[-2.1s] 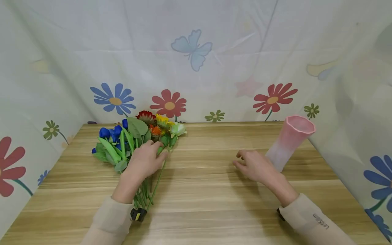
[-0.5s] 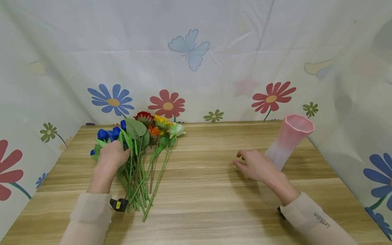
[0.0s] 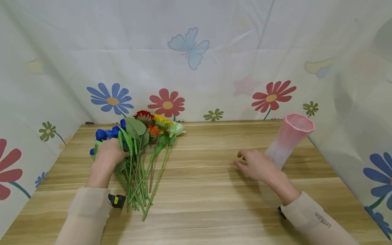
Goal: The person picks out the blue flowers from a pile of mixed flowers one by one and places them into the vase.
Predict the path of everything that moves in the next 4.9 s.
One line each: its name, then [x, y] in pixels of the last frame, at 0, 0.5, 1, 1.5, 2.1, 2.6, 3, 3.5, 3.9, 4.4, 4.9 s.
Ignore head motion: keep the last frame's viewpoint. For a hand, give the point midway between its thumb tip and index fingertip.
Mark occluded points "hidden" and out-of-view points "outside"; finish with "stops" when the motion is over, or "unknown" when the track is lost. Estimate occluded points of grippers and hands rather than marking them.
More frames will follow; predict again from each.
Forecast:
blue tulip with green leaves: [121, 142] [121, 142] [121, 138] [125, 130] [130, 124] [144, 120] [155, 123] [167, 130] [176, 135] [185, 140] [191, 144]
left hand: [131, 155] [127, 154] [126, 148] [129, 139] [131, 126] [145, 122] [158, 125] [169, 131] [178, 134] [187, 138] [195, 141]
right hand: [238, 159] [239, 159] [237, 159] [238, 159] [238, 159] [237, 159] [236, 159] [235, 160] [233, 161] [225, 163] [216, 163]

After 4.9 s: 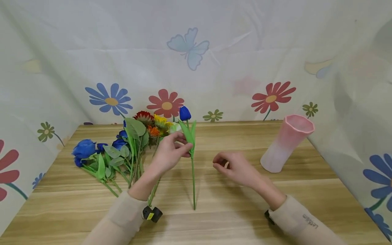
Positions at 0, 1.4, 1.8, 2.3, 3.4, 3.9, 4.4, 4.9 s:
blue tulip with green leaves: [192, 145] [204, 147] [205, 146] [206, 146] [223, 142] [227, 141] [220, 142] [218, 148]
left hand: [195, 141] [207, 143] [207, 142] [207, 142] [189, 152] [183, 150] [182, 151] [180, 150]
right hand: [216, 164] [208, 157] [208, 156] [209, 157] [225, 151] [231, 149] [229, 148] [227, 149]

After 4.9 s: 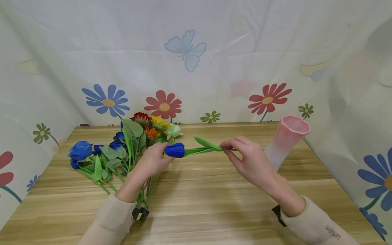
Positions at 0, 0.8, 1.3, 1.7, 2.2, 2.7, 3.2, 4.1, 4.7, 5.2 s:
blue tulip with green leaves: [215, 148] [221, 142] [232, 130] [244, 117] [256, 104] [268, 100] [272, 99] [278, 102] [282, 105] [283, 103]
right hand: [224, 150] [233, 140] [245, 130] [256, 120] [267, 111] [275, 107] [279, 107] [282, 109] stops

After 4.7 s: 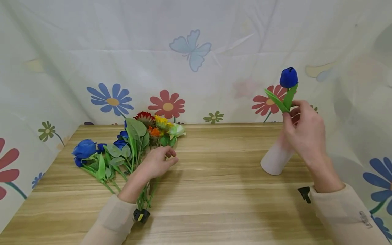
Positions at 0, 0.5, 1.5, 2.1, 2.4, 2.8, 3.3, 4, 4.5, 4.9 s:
blue tulip with green leaves: [287, 105] [288, 104] [290, 111] [292, 114] stops
right hand: [287, 110] [288, 109] [291, 118] [292, 117] [290, 117] [290, 117] [295, 108] [250, 136] [239, 154] [241, 154]

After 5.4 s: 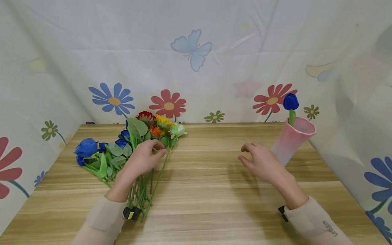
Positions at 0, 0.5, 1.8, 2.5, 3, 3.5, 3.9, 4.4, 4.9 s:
blue tulip with green leaves: [134, 144] [134, 144] [135, 142] [131, 137] [140, 133] [149, 131] [155, 130] [168, 133] [177, 135]
left hand: [169, 149] [147, 143] [136, 153] [136, 143] [144, 139] [151, 136] [158, 134] [170, 137] [180, 139]

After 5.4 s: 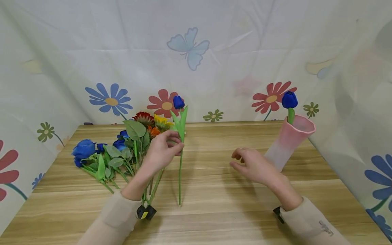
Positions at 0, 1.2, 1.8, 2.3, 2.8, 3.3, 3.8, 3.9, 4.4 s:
blue tulip with green leaves: [182, 137] [199, 141] [202, 142] [201, 142] [202, 142] [204, 142] [209, 140] [210, 140] [215, 138]
left hand: [186, 140] [204, 144] [207, 146] [205, 141] [205, 141] [207, 143] [206, 146] [204, 146] [194, 147]
right hand: [234, 160] [210, 162] [206, 167] [207, 168] [208, 157] [209, 157] [215, 153] [216, 153] [221, 150]

